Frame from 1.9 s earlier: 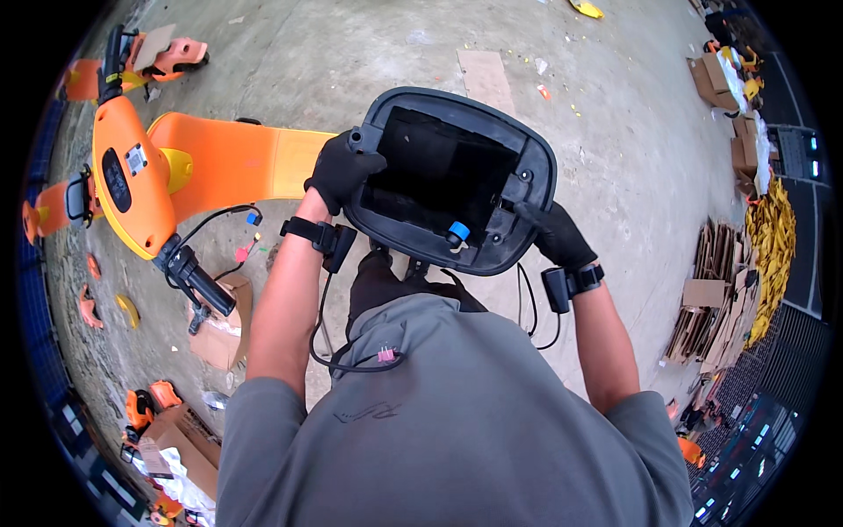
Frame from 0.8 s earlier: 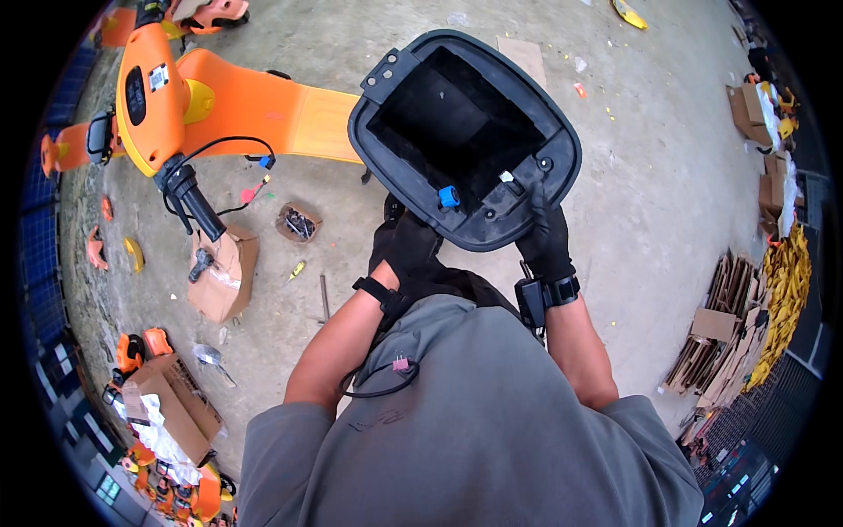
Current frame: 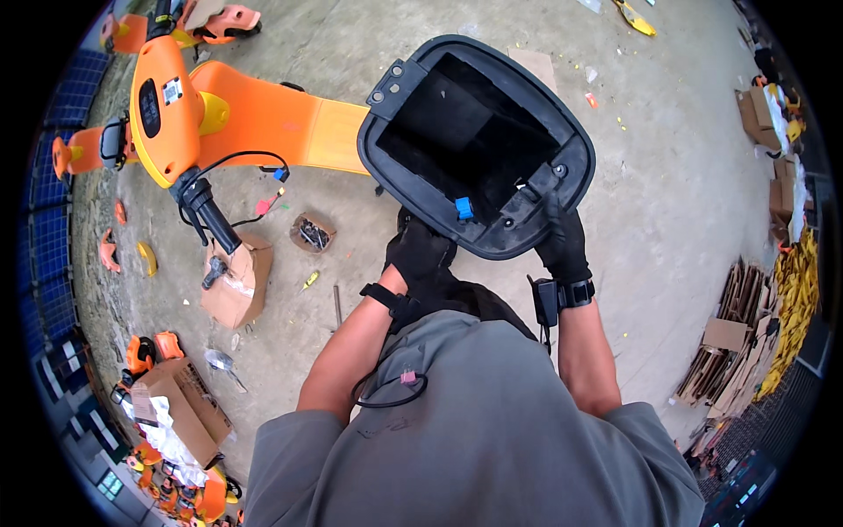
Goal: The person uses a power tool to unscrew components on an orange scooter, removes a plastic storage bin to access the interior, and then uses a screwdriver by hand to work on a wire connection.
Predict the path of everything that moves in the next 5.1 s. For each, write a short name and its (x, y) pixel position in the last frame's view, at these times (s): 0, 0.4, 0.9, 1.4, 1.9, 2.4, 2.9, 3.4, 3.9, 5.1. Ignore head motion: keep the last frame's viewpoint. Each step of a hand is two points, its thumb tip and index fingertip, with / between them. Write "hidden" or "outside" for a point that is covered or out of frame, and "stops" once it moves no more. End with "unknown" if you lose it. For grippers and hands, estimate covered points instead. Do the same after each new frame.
black plastic storage bin: (476, 146) (509, 120) (634, 133) (655, 284) (535, 378) (500, 377) (489, 346) (489, 311) (482, 326) (504, 312)
black cable with blue plug: (464, 208) (456, 207) (338, 222) (393, 177) (411, 141) (428, 146) (462, 173) (464, 160) (455, 152) (460, 176)
left hand: (446, 228)/(447, 213) (459, 223)/(450, 204) (353, 220)/(352, 220) (405, 185)/(407, 184) (418, 166)/(416, 169) (429, 193)/(430, 177) (408, 220)/(409, 216) (465, 171)/(464, 165) (428, 192)/(425, 193) (419, 209)/(424, 200)
right hand: (551, 196)/(535, 184) (576, 184)/(553, 168) (680, 235)/(670, 206) (654, 340)/(656, 325) (546, 407)/(535, 401) (503, 413)/(488, 414) (496, 384)/(484, 382) (485, 346)/(477, 345) (471, 345)/(468, 343) (477, 276)/(475, 273)

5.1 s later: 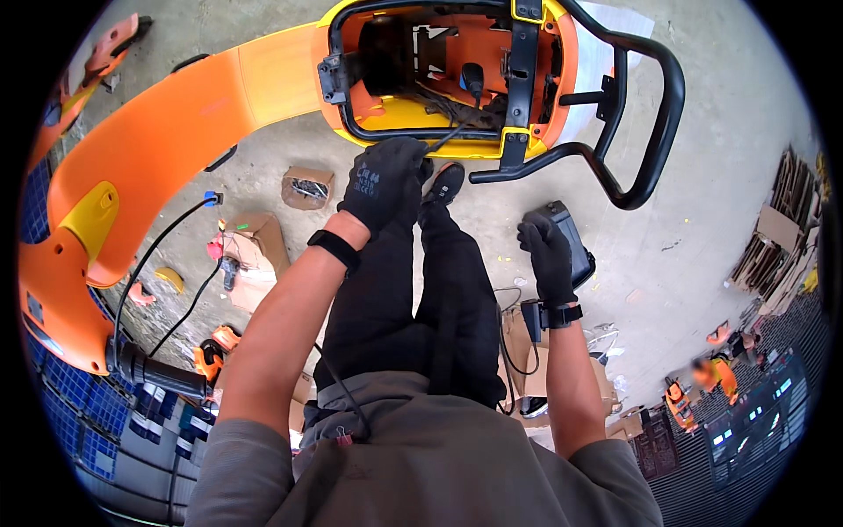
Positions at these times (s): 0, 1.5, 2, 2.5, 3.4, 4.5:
black cable with blue plug: (472, 82) (599, 83) (633, 132) (611, 113) (601, 166) (487, 177)
left hand: (421, 167)/(424, 150) (478, 161)/(482, 152) (487, 168)/(482, 152) (478, 177)/(468, 155) (476, 166)/(475, 149) (446, 167)/(446, 155)
right hand: (528, 228)/(524, 220) (536, 138)/(536, 107) (541, 138)/(540, 113) (531, 114)/(533, 92) (551, 173)/(557, 148) (504, 187)/(505, 159)

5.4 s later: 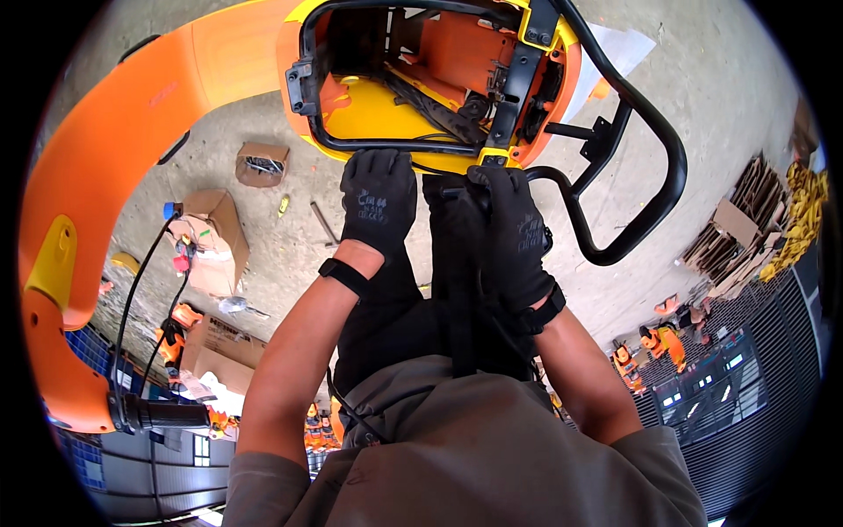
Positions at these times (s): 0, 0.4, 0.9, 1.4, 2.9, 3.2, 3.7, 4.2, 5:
left hand: (409, 176)/(407, 152) (415, 184)/(409, 156) (417, 189)/(414, 159) (436, 187)/(436, 163) (472, 227)/(483, 174) (464, 220)/(465, 176) (321, 231)/(319, 226) (316, 296)/(319, 293) (308, 352)/(309, 348)
right hand: (468, 199)/(479, 176) (473, 189)/(478, 166) (459, 181)/(467, 164) (454, 181)/(464, 149) (559, 227)/(557, 222) (558, 227)/(556, 217) (661, 184)/(650, 158) (647, 109)/(639, 128) (650, 77)/(665, 76)

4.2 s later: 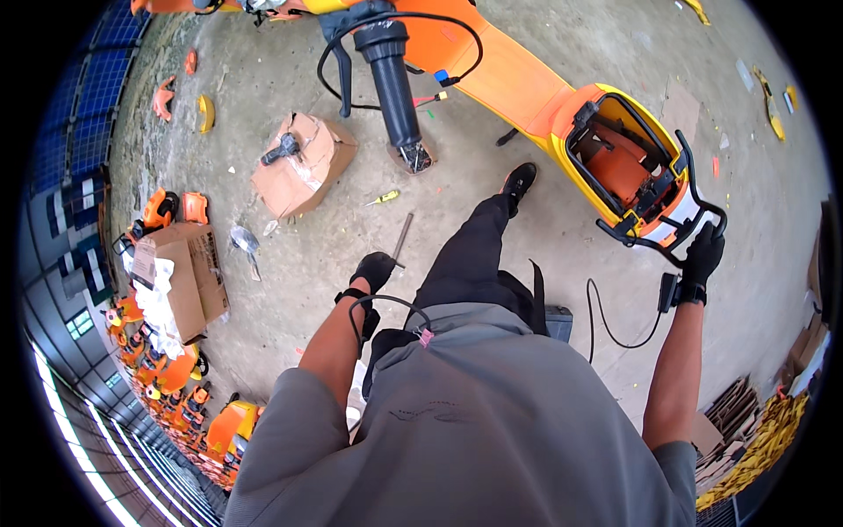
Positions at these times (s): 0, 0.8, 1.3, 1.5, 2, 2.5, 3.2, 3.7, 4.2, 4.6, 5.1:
black plastic storage bin: (557, 324) (557, 324) (557, 324) (557, 324) (557, 324) (557, 324) (543, 319) (454, 225) (445, 224) (442, 225) (438, 219)
left hand: (393, 264)/(392, 265) (320, 312)/(321, 311) (266, 276)/(269, 278) (256, 248)/(259, 250) (289, 236)/(291, 236) (407, 292)/(409, 284) (423, 275)/(424, 264) (412, 214)/(412, 207) (419, 180)/(412, 172) (431, 175)/(421, 170) (436, 161)/(436, 156)
right hand: (708, 223)/(701, 236) (709, 222)/(715, 227) (518, 320)/(523, 326) (436, 352)/(437, 358) (493, 394)/(487, 401) (536, 384)/(527, 391) (550, 351)/(554, 348) (461, 218)/(458, 212) (441, 221)/(439, 220) (426, 244)/(425, 233) (448, 182)/(454, 177)

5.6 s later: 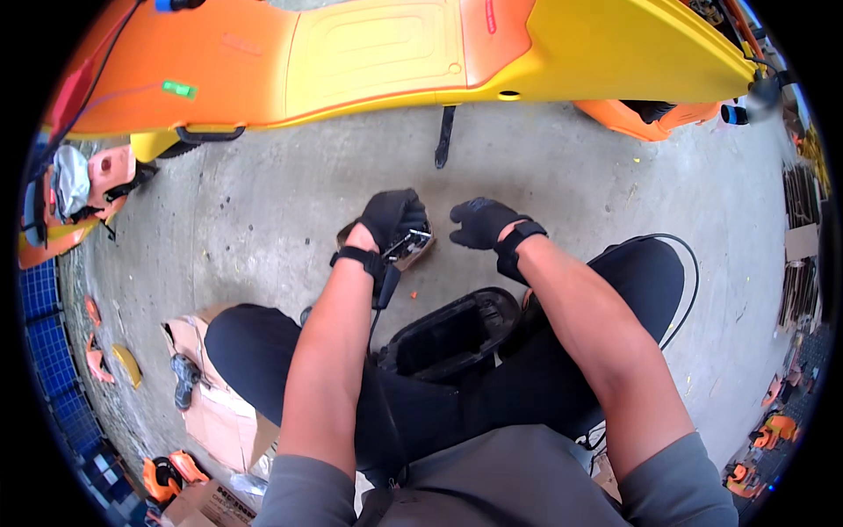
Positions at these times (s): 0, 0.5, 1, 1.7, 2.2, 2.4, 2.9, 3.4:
left hand: (412, 192)/(415, 202) (319, 127)/(335, 132) (308, 126)/(318, 141) (305, 179)/(293, 188) (298, 199)/(289, 201) (295, 203)/(286, 202) (283, 217)/(278, 211) (278, 234)/(274, 224)
right hand: (453, 238)/(457, 220) (450, 214)/(457, 207) (442, 221)/(448, 218) (395, 208)/(400, 205) (385, 269)/(391, 265) (396, 243)/(403, 233) (404, 221)/(404, 217) (412, 225)/(413, 227)

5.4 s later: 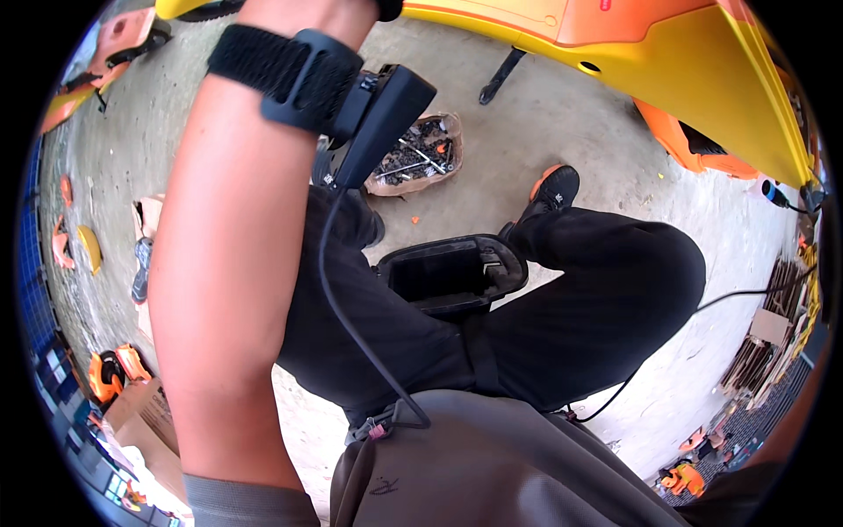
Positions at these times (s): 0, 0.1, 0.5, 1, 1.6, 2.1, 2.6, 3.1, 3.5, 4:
long metal socket driver: (424, 155) (424, 155) (424, 155) (398, 176) (449, 72) outside outside (494, 6) (496, 7) (508, 20)

